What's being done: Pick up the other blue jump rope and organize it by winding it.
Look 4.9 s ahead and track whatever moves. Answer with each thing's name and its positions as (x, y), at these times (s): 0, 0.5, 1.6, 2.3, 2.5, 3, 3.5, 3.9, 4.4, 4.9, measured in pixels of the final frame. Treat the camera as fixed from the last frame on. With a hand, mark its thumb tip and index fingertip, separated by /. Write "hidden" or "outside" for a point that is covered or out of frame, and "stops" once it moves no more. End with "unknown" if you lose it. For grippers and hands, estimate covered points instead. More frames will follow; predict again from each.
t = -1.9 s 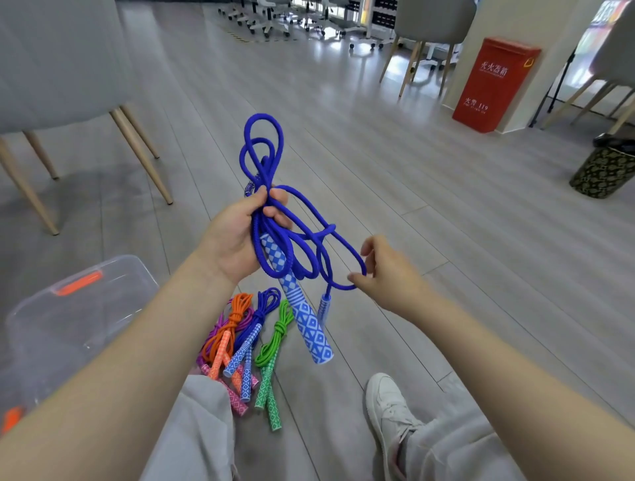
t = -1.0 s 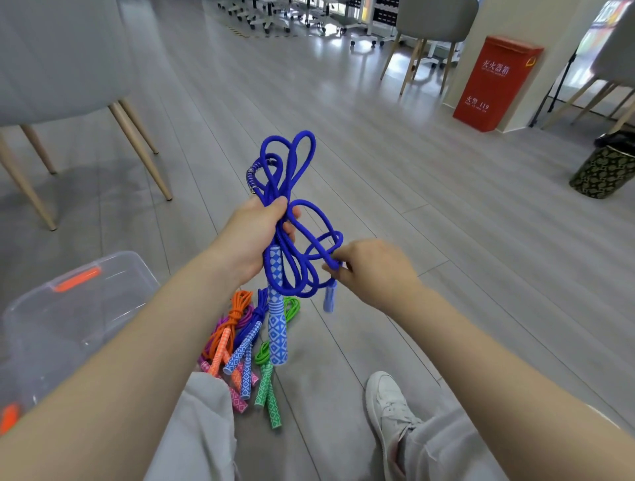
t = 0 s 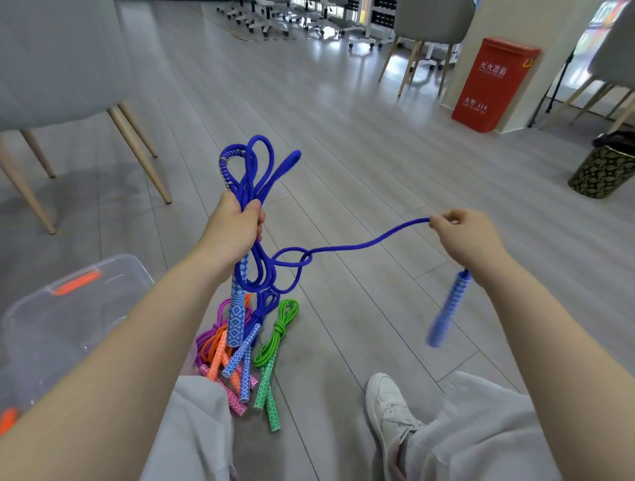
blue jump rope with patterned handles: (254, 233) (271, 227) (237, 227) (326, 232) (325, 228) (320, 243) (257, 220) (323, 223) (323, 232) (295, 213)
left hand: (254, 200)/(257, 201) (272, 188)/(278, 187) (228, 191)/(232, 189) (335, 216)/(351, 207) (340, 220)/(347, 213) (332, 232)/(339, 235) (260, 193)/(264, 190) (331, 222)/(340, 201) (336, 231)/(342, 223) (302, 204)/(310, 203)
right hand: (433, 214)/(429, 229) (381, 242)/(382, 252) (371, 250)/(371, 269) (354, 196)/(344, 213) (352, 195)/(343, 217) (335, 228)/(343, 250) (387, 236)/(380, 247) (367, 197)/(358, 206) (352, 215)/(352, 208) (329, 301)/(327, 307)

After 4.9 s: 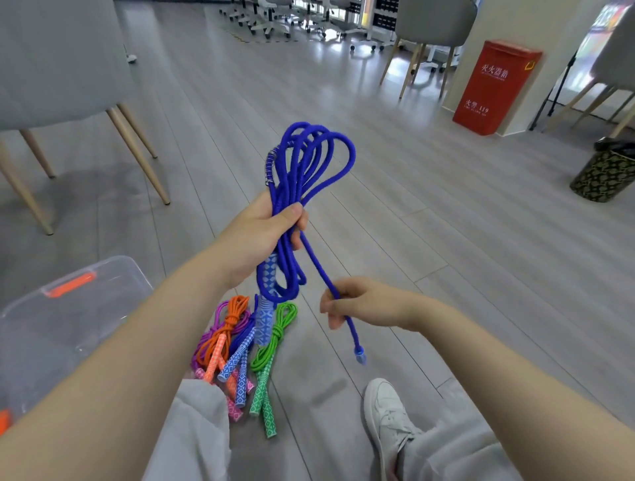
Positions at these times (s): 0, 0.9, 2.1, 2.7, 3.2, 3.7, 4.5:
blue jump rope with patterned handles: (290, 216) (340, 333) (305, 278) (366, 292) (308, 237) (322, 297) (340, 250)
left hand: (297, 206)/(305, 206) (340, 341)/(341, 338) (297, 278)/(293, 270) (369, 314)/(344, 282) (314, 244)/(291, 233) (316, 294)/(316, 283) (345, 248)/(341, 251)
right hand: (324, 306)/(323, 313) (354, 259)/(352, 255) (303, 279)/(325, 300) (346, 284)/(351, 299) (315, 259)/(310, 274) (326, 304)/(334, 310) (348, 244)/(351, 267)

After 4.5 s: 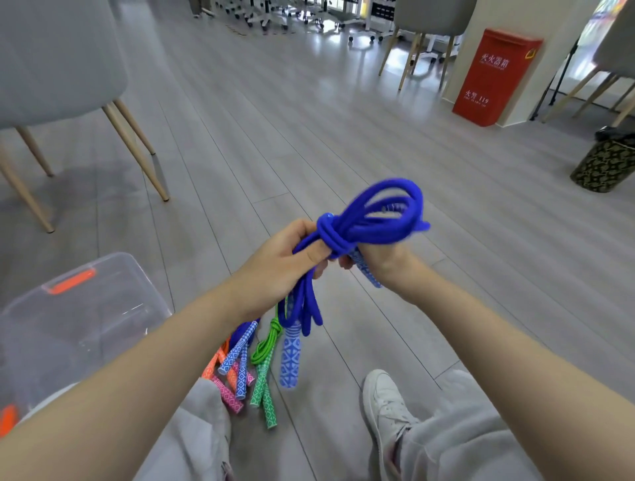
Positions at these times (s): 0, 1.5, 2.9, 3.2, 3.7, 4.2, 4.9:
blue jump rope with patterned handles: (332, 243) (303, 228) (296, 212) (294, 214) (293, 215) (290, 212) (302, 217)
left hand: (337, 241)/(333, 244) (298, 252)/(295, 220) (264, 202)/(278, 199) (256, 203)/(270, 202) (249, 204)/(264, 205) (240, 201)/(256, 204) (263, 218)/(280, 217)
right hand: (341, 237)/(344, 260) (326, 259)/(334, 267) (343, 247)/(344, 253) (347, 243)/(349, 246) (333, 252)/(331, 272) (329, 246)/(321, 259) (350, 218)/(325, 231)

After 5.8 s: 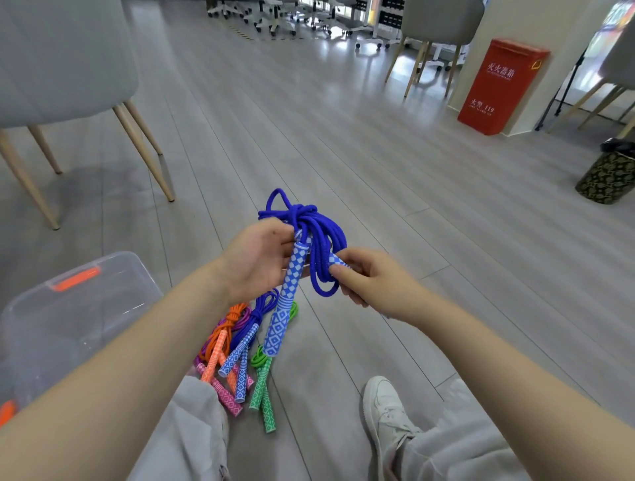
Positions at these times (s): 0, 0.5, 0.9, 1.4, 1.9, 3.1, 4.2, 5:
blue jump rope with patterned handles: (308, 233) (270, 239) (250, 228) (239, 233) (265, 237) (292, 205) (283, 297) (259, 325)
left hand: (301, 230)/(323, 239) (253, 193)/(259, 205) (208, 189)/(218, 197) (180, 189)/(193, 201) (243, 188)/(251, 202) (286, 246)/(279, 234) (253, 303)/(264, 287) (248, 376)/(255, 345)
right hand: (330, 267)/(328, 273) (312, 286)/(319, 281) (317, 275)/(327, 283) (332, 275)/(346, 283) (325, 290)/(327, 288) (286, 207)/(285, 206) (279, 287)/(291, 285) (266, 340)/(260, 327)

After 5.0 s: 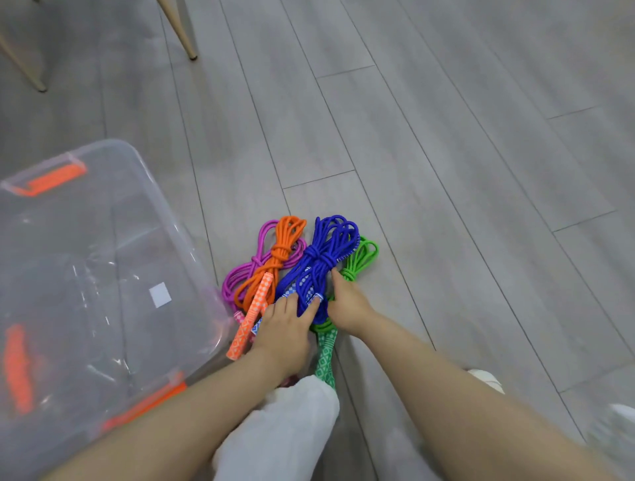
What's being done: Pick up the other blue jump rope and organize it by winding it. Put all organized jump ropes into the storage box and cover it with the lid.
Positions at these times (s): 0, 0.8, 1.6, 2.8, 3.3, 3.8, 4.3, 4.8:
clear storage box with orange latches: (94, 298) (63, 311) (109, 264) (529, 241) (546, 262) (536, 265) stops
left hand: (305, 348)/(314, 303) (222, 272)/(171, 226) (155, 341)/(177, 293) (457, 289)/(484, 283) (474, 312)/(499, 310) (500, 339)/(494, 306) (350, 247)/(337, 223) (317, 312)/(299, 283)
right hand: (332, 304)/(323, 280) (291, 262)/(286, 232) (250, 274)/(197, 235) (592, 320)/(576, 324) (606, 354)/(588, 355) (577, 362)/(571, 319) (439, 262)/(421, 241) (344, 275)/(333, 252)

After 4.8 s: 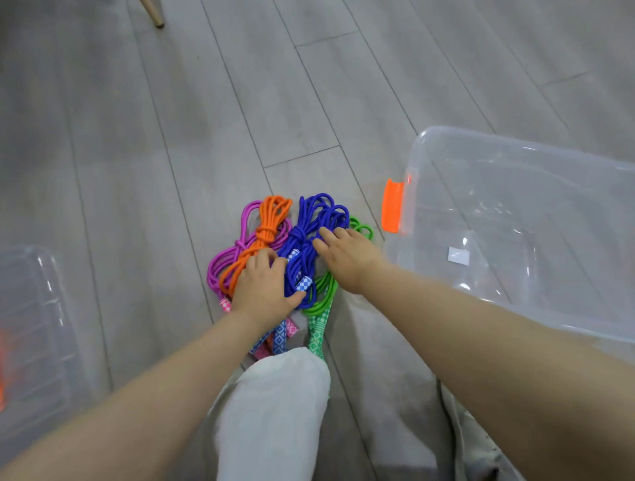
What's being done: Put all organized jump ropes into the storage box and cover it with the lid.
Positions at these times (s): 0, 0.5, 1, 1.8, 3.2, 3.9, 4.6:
blue jump rope with patterned handles: (310, 258) (316, 274) (312, 263) (474, 216) (482, 297) (488, 290) (513, 300)
left hand: (302, 294)/(282, 266) (286, 321)/(283, 290) (288, 296)/(279, 273) (422, 233)/(409, 216) (427, 286)/(437, 281) (437, 275)/(444, 261) (398, 192)/(420, 175)
right hand: (328, 255)/(316, 232) (327, 254)/(324, 240) (329, 247)/(322, 234) (531, 218)/(519, 186) (518, 304)/(503, 299) (513, 291)/(499, 273) (470, 189)/(448, 166)

